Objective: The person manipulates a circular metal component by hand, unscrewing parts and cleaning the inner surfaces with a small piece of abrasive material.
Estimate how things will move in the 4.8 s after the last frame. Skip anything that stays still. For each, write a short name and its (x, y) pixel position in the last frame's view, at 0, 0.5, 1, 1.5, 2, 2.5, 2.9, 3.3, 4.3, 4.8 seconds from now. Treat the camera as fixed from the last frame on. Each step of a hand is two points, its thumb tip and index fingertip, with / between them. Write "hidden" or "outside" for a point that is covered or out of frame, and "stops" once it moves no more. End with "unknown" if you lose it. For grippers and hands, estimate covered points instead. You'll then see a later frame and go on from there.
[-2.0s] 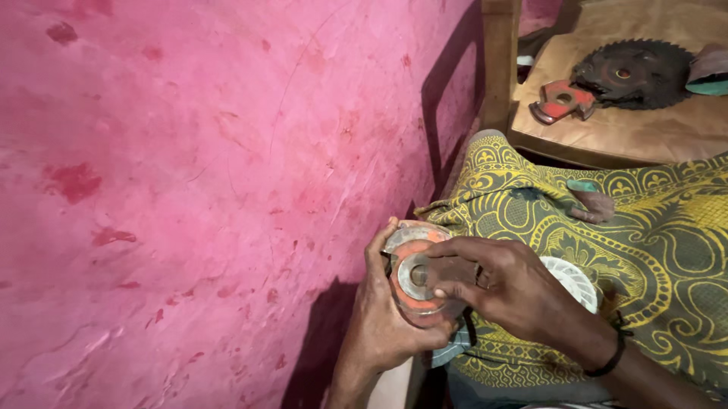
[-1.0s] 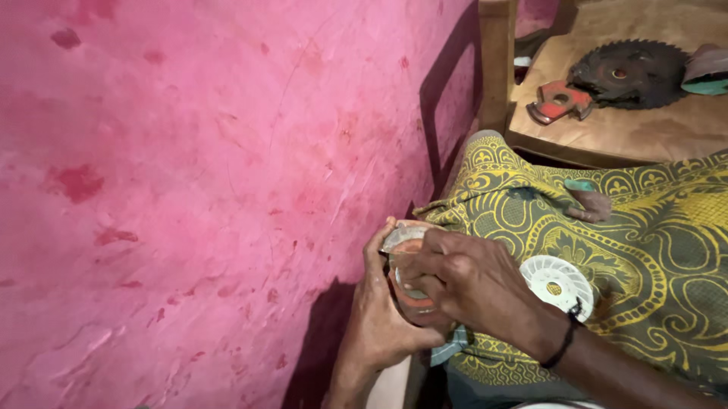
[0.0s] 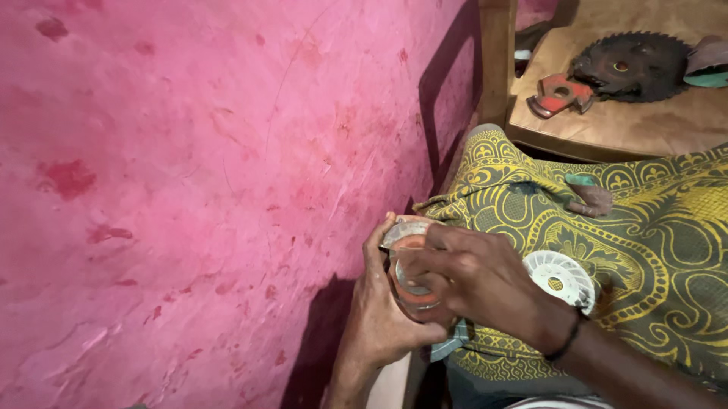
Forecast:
small brown sandpaper piece: (416, 265) (409, 267) (432, 273) (412, 259) (449, 257) (464, 255) (487, 243) (471, 235) (485, 257) (462, 259)
left hand: (448, 324)/(385, 216) (450, 326)/(386, 218) (449, 321)/(384, 217) (449, 318)/(386, 211) (446, 318)/(383, 215) (450, 310)/(387, 211) (460, 305)/(388, 212) (457, 309)/(389, 212) (454, 308)/(387, 212) (450, 311)/(385, 212)
right hand: (431, 283)/(412, 268) (424, 284)/(413, 276) (423, 280)/(413, 269) (428, 275)/(409, 266) (427, 261)/(423, 251) (454, 269)/(438, 235) (474, 243)/(472, 217) (477, 266)/(457, 225) (464, 264)/(448, 252) (448, 274)/(437, 242)

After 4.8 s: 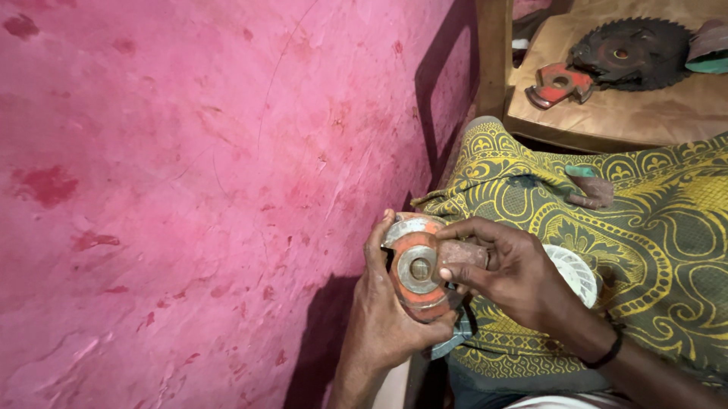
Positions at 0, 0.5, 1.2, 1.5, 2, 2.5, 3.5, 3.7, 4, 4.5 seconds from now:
small brown sandpaper piece: (462, 257) (454, 259) (448, 265) (447, 269) (424, 267) (444, 269) (441, 271) (425, 264) (426, 264) (440, 269)
right hand: (447, 273)/(436, 240) (445, 265)/(441, 244) (430, 274)/(423, 249) (437, 276)/(427, 252) (430, 280)/(422, 260) (426, 277)/(420, 262) (435, 279)/(426, 254) (431, 277)/(423, 256) (430, 279)/(421, 256) (433, 277)/(426, 251)

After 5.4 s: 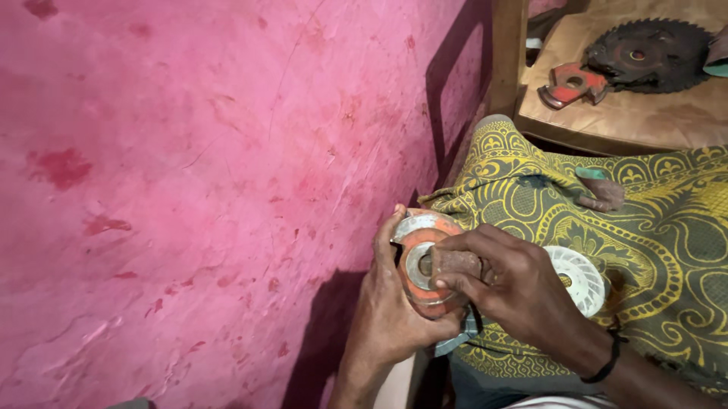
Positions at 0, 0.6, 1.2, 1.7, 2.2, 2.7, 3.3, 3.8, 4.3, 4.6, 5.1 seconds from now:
small brown sandpaper piece: (456, 266) (434, 264) (429, 247) (452, 235) (433, 261) (471, 258) (462, 238) (438, 235) (424, 255) (460, 250) (431, 265)
right hand: (454, 286)/(451, 255) (430, 279)/(421, 257) (424, 263)/(425, 239) (436, 245)/(442, 215) (429, 269)/(417, 250) (450, 270)/(459, 241) (444, 248)/(450, 219) (425, 243)/(431, 216) (421, 266)/(416, 241) (446, 264)/(456, 231) (425, 276)/(414, 239)

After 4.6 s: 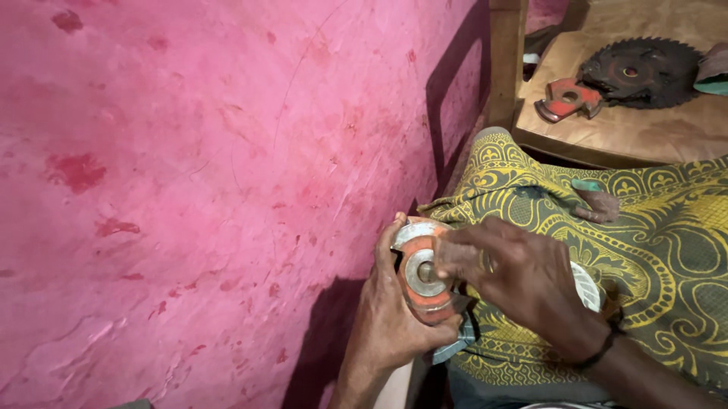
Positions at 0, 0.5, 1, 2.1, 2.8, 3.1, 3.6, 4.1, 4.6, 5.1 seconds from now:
orange round metal cutter head: (428, 272) (430, 272) (427, 271) (423, 272) (425, 273) (428, 270) (428, 271) (432, 271) (426, 265) (425, 219)
small brown sandpaper piece: (457, 256) (428, 269) (465, 260) (437, 238) (464, 225) (508, 243) (490, 247) stops
left hand: (455, 317)/(393, 216) (458, 320)/(393, 215) (452, 313)/(392, 213) (453, 313)/(389, 213) (454, 314)/(390, 214) (459, 309)/(392, 211) (461, 314)/(387, 216) (467, 322)/(392, 215) (461, 304)/(392, 218) (462, 260)/(383, 172)
right hand: (443, 271)/(452, 239) (423, 282)/(412, 245) (449, 272)/(456, 243) (424, 248)/(431, 219) (451, 234)/(456, 209) (506, 234)/(502, 232) (573, 219)/(565, 203) (580, 208)/(578, 198) (439, 158)/(440, 159) (461, 195)/(445, 213)

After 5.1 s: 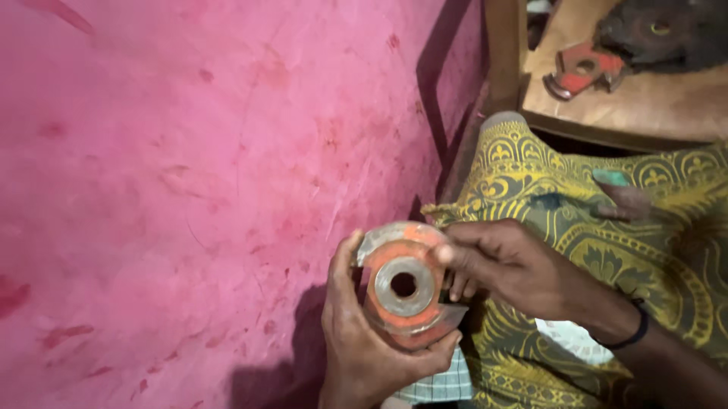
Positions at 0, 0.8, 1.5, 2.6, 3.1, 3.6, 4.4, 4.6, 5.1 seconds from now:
orange round metal cutter head: (405, 284) (391, 142) (293, 188) (261, 243) (291, 270) (339, 258) (342, 258) (336, 254) (269, 268)
blue-green checkered cloth: (438, 381) (438, 381) (438, 381) (432, 262) (461, 297) (423, 335) (423, 335) (423, 335) (402, 341)
left hand: (450, 332)/(352, 236) (279, 140)/(386, 108) (182, 199)/(302, 146) (156, 264)/(282, 198) (183, 286)/(299, 211) (236, 279)/(339, 211) (234, 288)/(332, 209) (235, 288)/(320, 209) (170, 322)/(238, 223)
right hand: (444, 253)/(430, 267) (482, 105)/(459, 107) (518, 320)/(514, 312) (514, 278)/(517, 265) (561, 302)/(561, 282) (580, 277)/(531, 258) (523, 221)/(522, 197) (463, 306)/(445, 284) (400, 342)/(385, 296)

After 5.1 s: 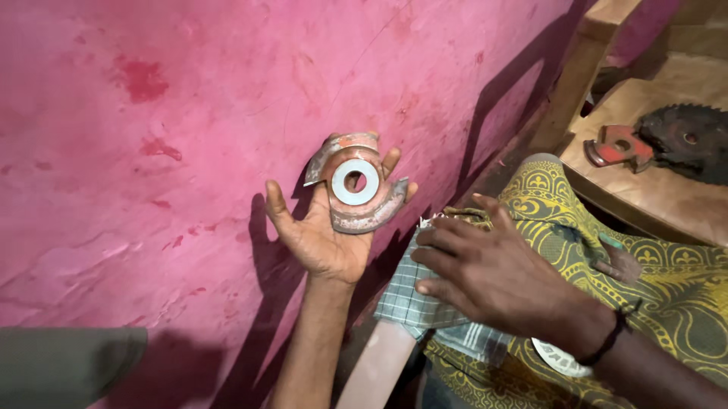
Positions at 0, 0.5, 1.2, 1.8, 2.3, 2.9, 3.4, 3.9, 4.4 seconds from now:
orange round metal cutter head: (355, 182) (398, 205) (389, 200) (363, 185) (413, 212) (410, 217) (425, 189) (446, 127) (453, 140)
blue-green checkered cloth: (427, 290) (439, 286) (418, 277) (407, 284) (428, 303) (421, 293) (411, 284) stops
yellow and grey patterned cloth: (597, 301) (597, 301) (597, 301) (597, 301) (597, 301) (597, 301) (597, 301) (570, 273) (597, 219)
left hand: (267, 186)/(340, 137) (314, 192)/(398, 166) (307, 190)/(390, 162) (271, 175)/(365, 137) (328, 192)/(415, 169) (332, 194)/(417, 173) (346, 165)/(438, 152) (389, 82)/(445, 89) (421, 93)/(458, 110)
right hand: (432, 286)/(423, 251) (465, 319)/(468, 276) (412, 338)/(412, 276) (387, 321)/(396, 265) (448, 316)/(444, 288) (460, 289)/(429, 319) (521, 227)/(524, 218) (459, 216)/(465, 207) (526, 146)/(525, 138)

